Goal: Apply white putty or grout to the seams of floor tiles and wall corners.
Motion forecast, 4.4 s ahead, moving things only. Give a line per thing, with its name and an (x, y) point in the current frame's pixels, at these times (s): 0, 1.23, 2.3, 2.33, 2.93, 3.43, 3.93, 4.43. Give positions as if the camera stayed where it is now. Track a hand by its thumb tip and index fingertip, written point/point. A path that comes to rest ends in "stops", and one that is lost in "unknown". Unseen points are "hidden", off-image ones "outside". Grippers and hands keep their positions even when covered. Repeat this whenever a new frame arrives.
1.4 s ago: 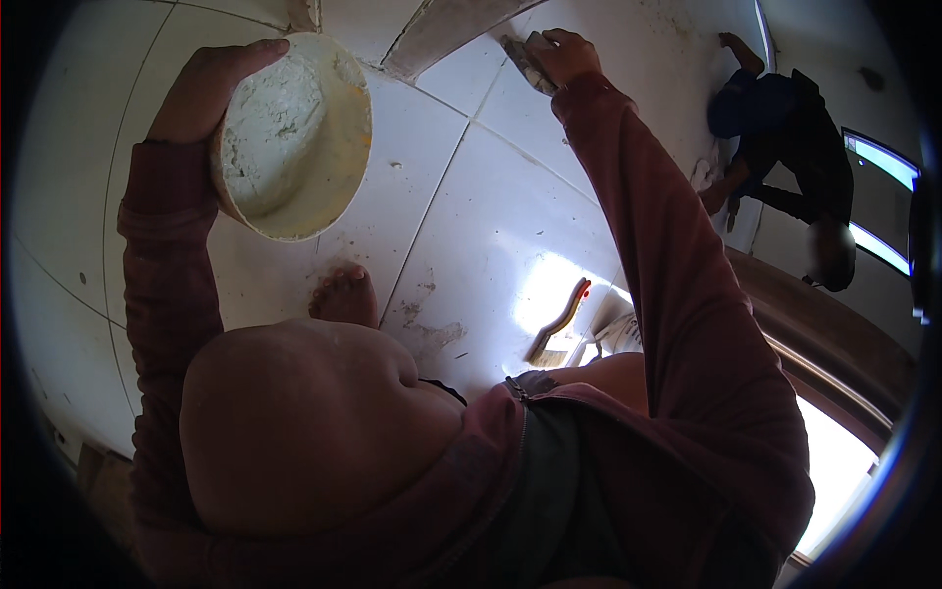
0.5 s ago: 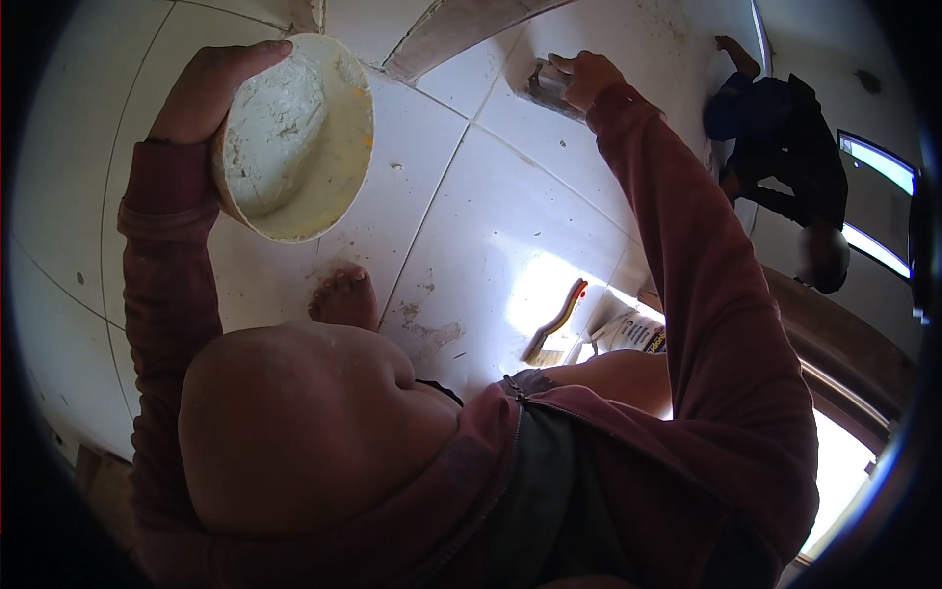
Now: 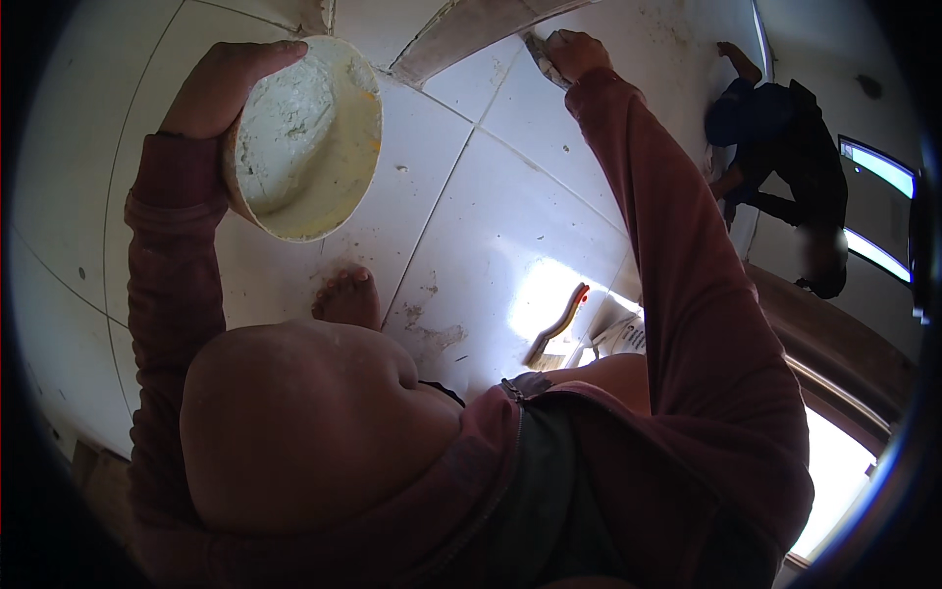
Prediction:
gray rectangular grout float: (546, 59) (473, 142) (377, 184) (340, 175) (551, 157) (451, 148) (440, 142) (501, 131)
left hand: (290, 41)/(303, 60) (286, 45)/(301, 61) (291, 56)/(295, 70) (296, 54)/(298, 67) (277, 58)/(280, 65) (276, 56)/(283, 67) (285, 52)/(295, 69) (288, 43)/(298, 61)
right hand: (550, 39)/(557, 39) (478, 123)/(485, 115) (407, 166)/(400, 119) (351, 153)/(356, 112) (581, 143)/(539, 118) (446, 128)/(467, 114) (445, 122)/(456, 111) (496, 120)/(498, 117)

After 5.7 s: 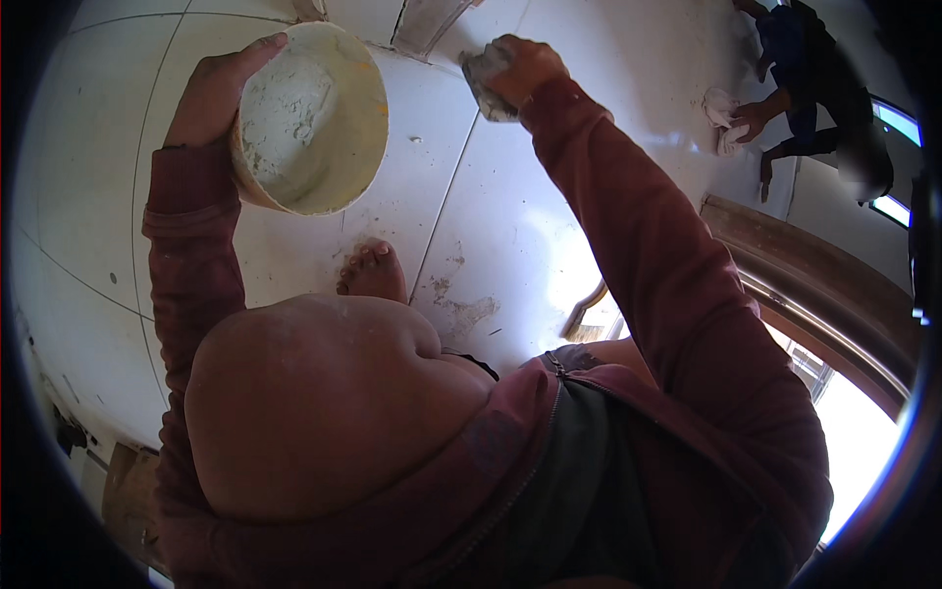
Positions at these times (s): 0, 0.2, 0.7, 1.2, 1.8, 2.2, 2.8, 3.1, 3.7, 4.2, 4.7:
small yellow plastic tub of white putty: (311, 119) (310, 127) (312, 121) (311, 121) (294, 134) (331, 148) (338, 138) (315, 140) (311, 141) (314, 139) (318, 135)
gray rectangular grout float: (490, 82) (532, 137) (522, 60) (416, 143) (495, 232) (489, 240) stops
left hand: (280, 37)/(299, 55) (276, 40)/(290, 53) (286, 36)/(302, 57) (281, 40)/(290, 53) (243, 65)/(256, 70) (284, 104)/(280, 73) (309, 72)/(293, 64) (255, 74)/(272, 74) (259, 68)/(273, 72) (263, 66)/(277, 67) (266, 58)/(280, 67)
right hand: (488, 78)/(498, 53) (528, 123)/(532, 102) (522, 54)/(526, 32) (438, 142)/(429, 90) (510, 246)/(503, 199) (431, 183)/(412, 131) (423, 196)/(391, 170) (447, 119)/(444, 90) (443, 64)/(434, 39) (448, 52)/(439, 27) (435, 62)/(438, 34)

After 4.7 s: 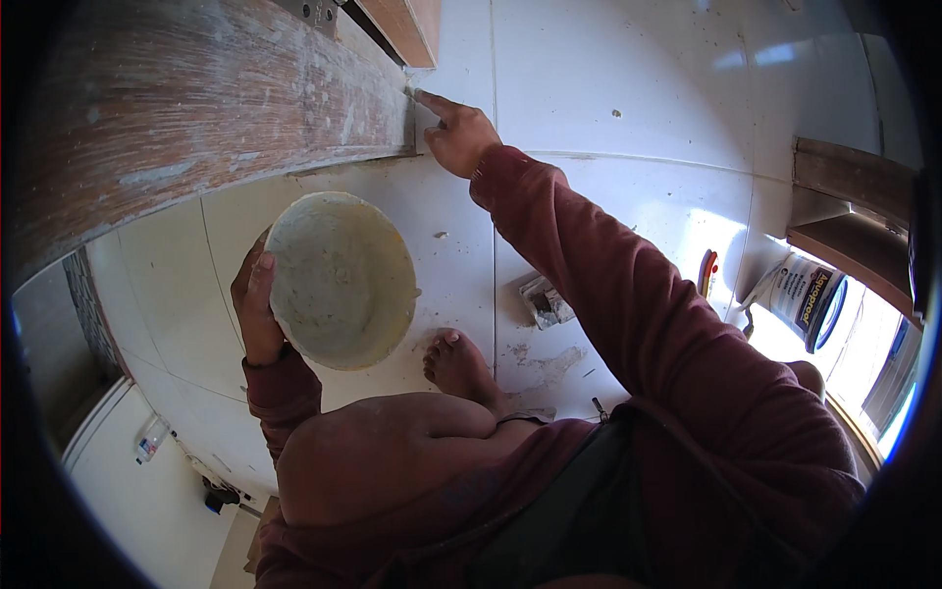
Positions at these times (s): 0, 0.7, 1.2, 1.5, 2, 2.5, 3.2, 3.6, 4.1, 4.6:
right hand: (431, 136)/(424, 100) (431, 121)/(416, 89) (432, 170)/(423, 131) (430, 187)/(421, 141) (439, 162)/(430, 127) (434, 188)/(422, 146) (436, 182)/(427, 140) (434, 177)/(427, 144) (440, 163)/(433, 130) (433, 202)/(429, 151)

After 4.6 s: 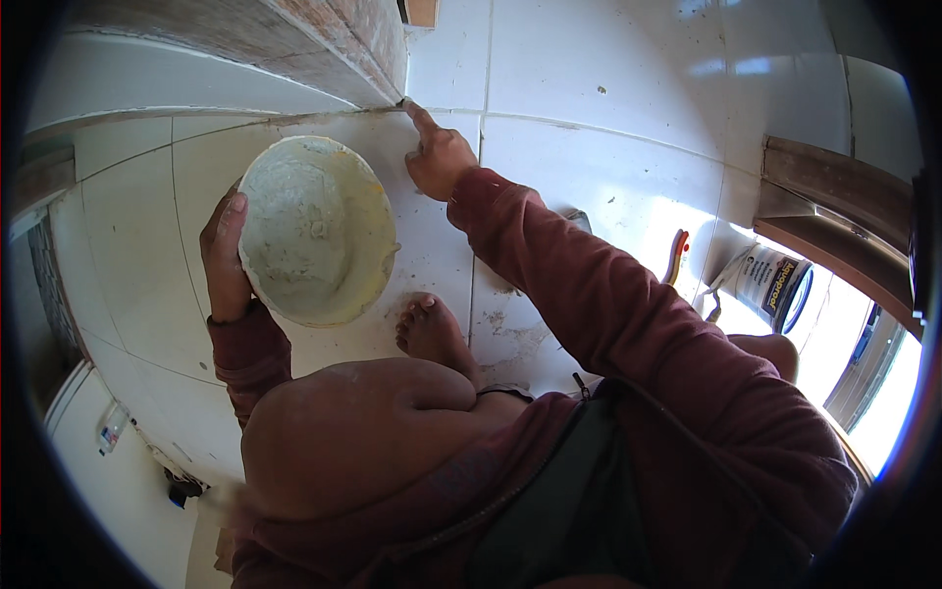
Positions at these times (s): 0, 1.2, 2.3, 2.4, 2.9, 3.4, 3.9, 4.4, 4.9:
left hand: (229, 194)/(260, 181) (242, 196)/(265, 180) (241, 201)/(262, 185) (240, 200)/(262, 185) (244, 201)/(261, 180) (241, 199)/(263, 184) (236, 194)/(262, 181) (242, 194)/(262, 184) (250, 189)/(266, 180)
right hand: (416, 161)/(414, 112) (409, 178)/(407, 115) (419, 171)/(415, 124) (423, 172)/(421, 126) (449, 151)/(418, 109) (444, 154)/(419, 108) (483, 162)/(478, 104) (582, 168)/(581, 115) (547, 132)/(552, 78)

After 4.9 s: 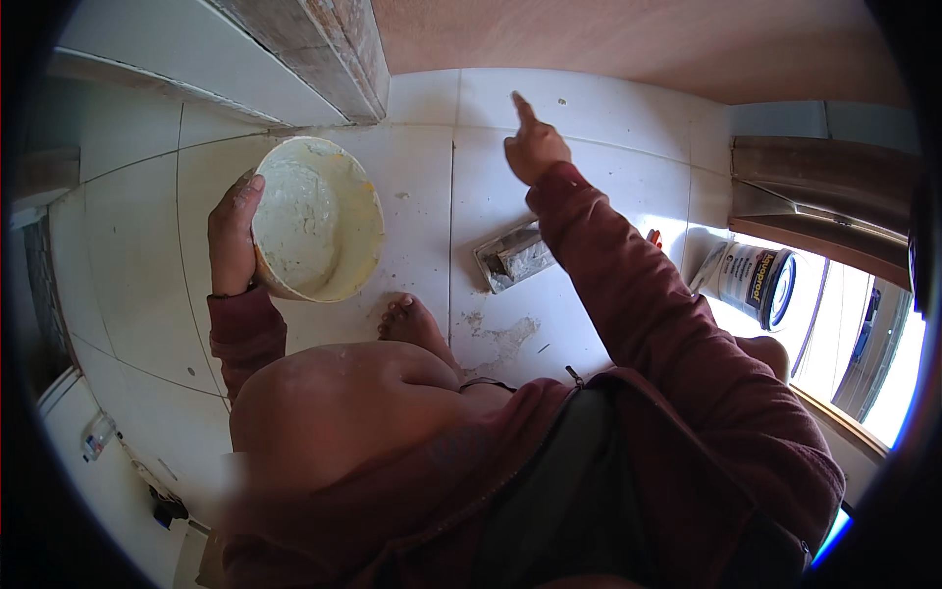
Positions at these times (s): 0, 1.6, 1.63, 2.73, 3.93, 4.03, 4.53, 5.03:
small yellow plastic tub of white putty: (318, 219) (313, 224) (313, 225) hidden (313, 226) (313, 226) (312, 227) (296, 238)
left hand: (252, 180)/(266, 177) (241, 196)/(257, 185) (241, 195)/(258, 185) unknown
right hand: (515, 142)/(518, 94) (411, 171)/(382, 127) (411, 172)/(383, 127) (444, 142)/(404, 116) (415, 167)/(404, 129) (417, 161)/(412, 120) (365, 182)/(396, 129) (370, 204)/(359, 144)

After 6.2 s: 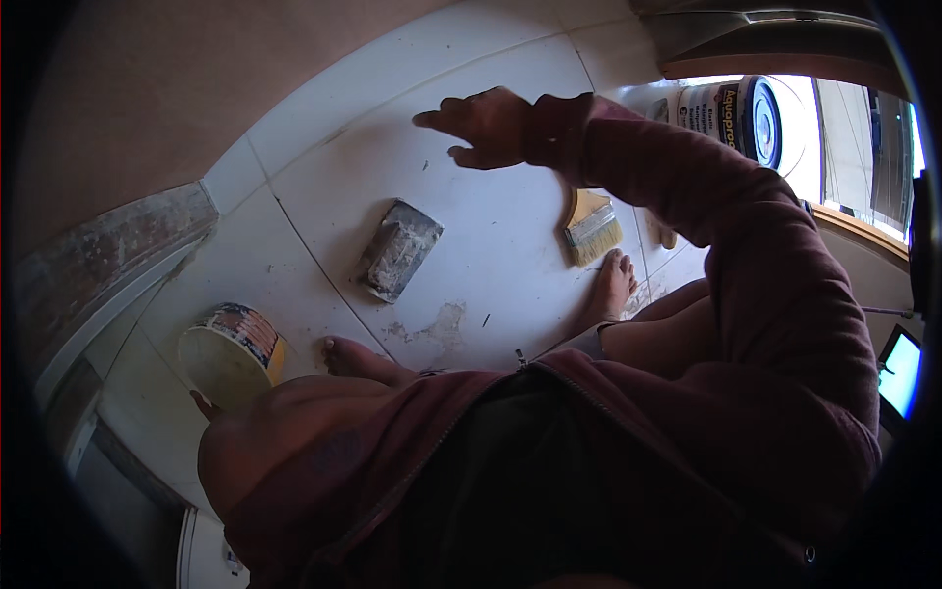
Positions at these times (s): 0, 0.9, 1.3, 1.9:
gray rectangular grout float: (400, 250) (453, 281) (525, 365) (479, 387)
paintbrush with orange-tipped handle: (587, 211) (649, 170) (619, 335) (642, 320)
left hand: (183, 412)/(177, 380) (434, 279)/(427, 265) (487, 344)/(503, 334) (431, 386)/(443, 365)
right hand: (455, 162)/(416, 128) (656, 197)/(646, 187) (650, 358)/(640, 332) (674, 334)/(663, 321)

